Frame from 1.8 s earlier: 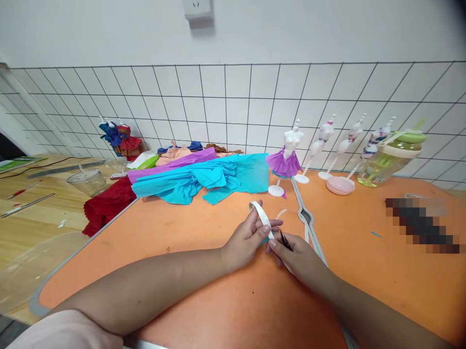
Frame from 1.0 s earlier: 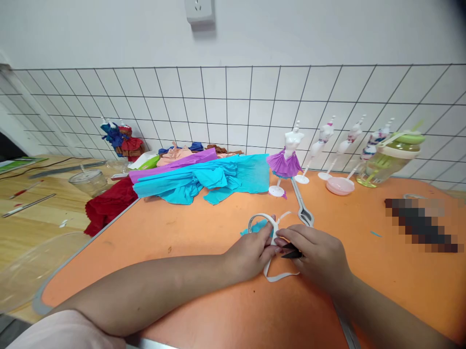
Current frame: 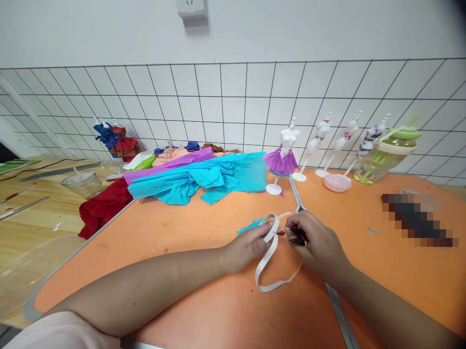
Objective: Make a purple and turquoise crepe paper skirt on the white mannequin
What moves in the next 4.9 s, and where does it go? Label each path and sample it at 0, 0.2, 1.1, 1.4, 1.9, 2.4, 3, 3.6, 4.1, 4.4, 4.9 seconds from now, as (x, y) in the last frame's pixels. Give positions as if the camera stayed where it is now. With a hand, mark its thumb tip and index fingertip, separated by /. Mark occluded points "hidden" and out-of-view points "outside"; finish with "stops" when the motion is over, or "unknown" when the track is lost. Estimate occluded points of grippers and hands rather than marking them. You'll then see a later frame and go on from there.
white tape roll: (268, 230) (269, 230) (260, 221) (264, 221) (263, 221) (267, 223) (267, 224) (282, 254) (296, 272) (300, 274) (303, 243)
black and yellow thread snips: (297, 237) (297, 237) (301, 225) (280, 228) (277, 230) (279, 230) (283, 232) (335, 213) (335, 217) stops
small turquoise crepe paper square: (249, 228) (249, 228) (249, 228) (249, 228) (249, 228) (249, 228) (249, 228) (249, 228) (249, 228) (249, 228) (259, 229)
right hand: (291, 233)/(289, 233) (292, 232)/(290, 232) (296, 224)/(289, 214) (282, 234)/(282, 222) (280, 235)/(281, 228) (277, 236)/(277, 224) (281, 233)/(280, 228) (334, 213)/(343, 221) (333, 218)/(344, 228) (306, 227)/(304, 222) (313, 233)/(314, 235)

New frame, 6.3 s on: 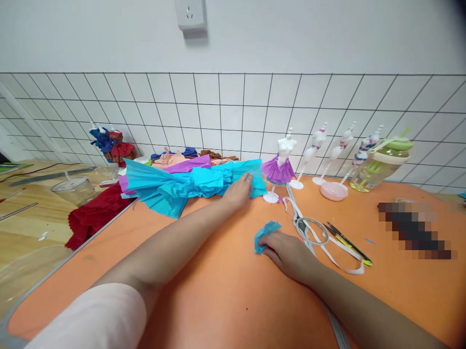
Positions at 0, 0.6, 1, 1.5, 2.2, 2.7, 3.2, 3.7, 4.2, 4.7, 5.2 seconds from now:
small turquoise crepe paper square: (266, 236) (261, 228) (258, 232) (258, 236) (260, 245) (261, 241) (264, 245) (266, 250) (268, 254) (268, 256) (269, 261)
left hand: (252, 188)/(254, 176) (237, 210)/(236, 213) (192, 202)/(193, 201) unknown
right hand: (266, 250)/(260, 251) (268, 249)/(260, 252) (268, 250)/(261, 252) (268, 249)/(260, 251) (271, 255)/(270, 260) (273, 253)/(270, 257) stops

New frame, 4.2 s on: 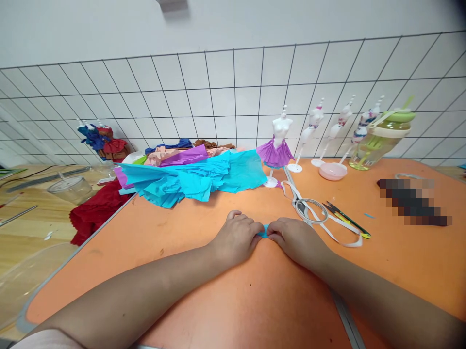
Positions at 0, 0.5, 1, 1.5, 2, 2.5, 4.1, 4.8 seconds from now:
small turquoise crepe paper square: (264, 231) (264, 232) (266, 237) (266, 237) (265, 233) (263, 236) (261, 242) (255, 210)
left hand: (259, 236)/(260, 237) (259, 236)/(263, 237) (260, 236)/(265, 240) (262, 237)/(266, 234) (261, 231)/(257, 231) (267, 238)/(265, 236) (264, 242)/(266, 243) (257, 212)/(256, 216)
right hand: (274, 234)/(271, 238) (274, 234)/(271, 241) (275, 235)/(271, 238) (276, 235)/(275, 240) (275, 227)/(275, 230) (273, 236)/(273, 241) (336, 192)/(339, 196) (270, 211)/(276, 211)

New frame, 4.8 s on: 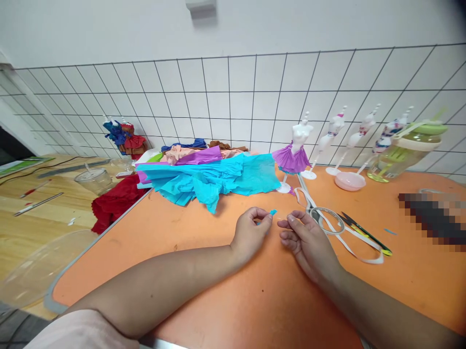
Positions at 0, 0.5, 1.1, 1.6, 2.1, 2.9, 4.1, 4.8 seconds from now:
small turquoise crepe paper square: (270, 214) (270, 225) (274, 231) (272, 235) (274, 237) (275, 222) (275, 231) (275, 244)
left hand: (272, 216)/(270, 220) (277, 219)/(272, 223) (280, 226)/(280, 227) (280, 231)/(276, 229) (283, 234)/(278, 234) (276, 225)/(274, 228) (280, 223)/(279, 228) (285, 233)/(284, 240)
right hand: (288, 217)/(292, 217) (296, 217)/(293, 211) (291, 219)/(285, 214) (302, 219)/(293, 220) (284, 234)/(284, 235) (283, 225)/(281, 229) (283, 226)/(283, 228) (283, 233)/(282, 235)

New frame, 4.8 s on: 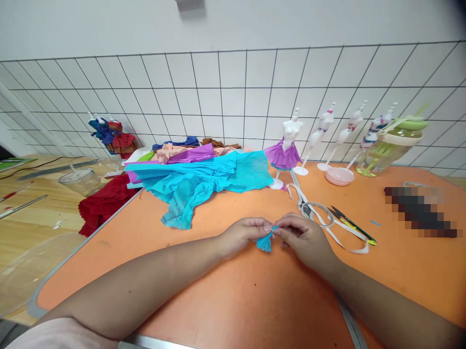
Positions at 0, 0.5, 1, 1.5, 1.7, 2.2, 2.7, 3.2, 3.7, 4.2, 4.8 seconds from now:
left hand: (275, 228)/(275, 236) (272, 228)/(271, 231) (273, 226)/(269, 230) (274, 226)/(275, 238) (277, 232)/(273, 237) (275, 228)/(271, 234) (274, 226)/(269, 233) (279, 237)/(274, 250) (278, 235)/(274, 231) (271, 219)/(265, 224) (264, 231)/(272, 216)
right hand: (274, 229)/(274, 231) (274, 227)/(276, 229) (273, 228)/(273, 226) (274, 238)/(276, 239) (274, 235)/(281, 230) (277, 236)/(278, 228) (275, 227)/(277, 231) (276, 237)/(273, 230) (275, 232)/(277, 234) (273, 233)/(270, 221) (272, 235)/(271, 238)

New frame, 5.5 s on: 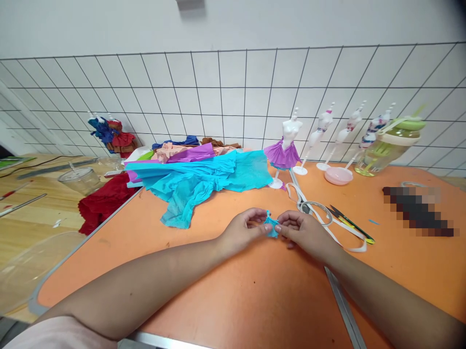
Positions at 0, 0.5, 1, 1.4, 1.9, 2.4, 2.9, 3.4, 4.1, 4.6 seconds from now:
small turquoise crepe paper square: (271, 227) (270, 231) (272, 237) (276, 236) (274, 232) (276, 228) (277, 225) (269, 230) (269, 238) (269, 238)
white mannequin with purple skirt: (284, 150) (284, 150) (284, 150) (284, 150) (284, 150) (284, 150) (284, 150) (284, 150) (284, 150) (286, 168)
left hand: (274, 227)/(269, 220) (271, 220)/(265, 226) (275, 229)/(271, 234) (272, 236)/(270, 226) (271, 231)/(268, 231) (273, 229)/(269, 229) (262, 206)/(264, 201) (279, 192)/(278, 187) (281, 176)/(279, 168) (281, 193)/(277, 195)
right hand: (273, 228)/(277, 227) (275, 224)/(277, 230) (272, 231)/(272, 230) (274, 230)/(274, 228) (277, 224)/(274, 219) (276, 220)/(276, 220) (282, 218)/(283, 220) (273, 230)/(273, 232) (272, 238)/(273, 239) (274, 239)/(274, 239)

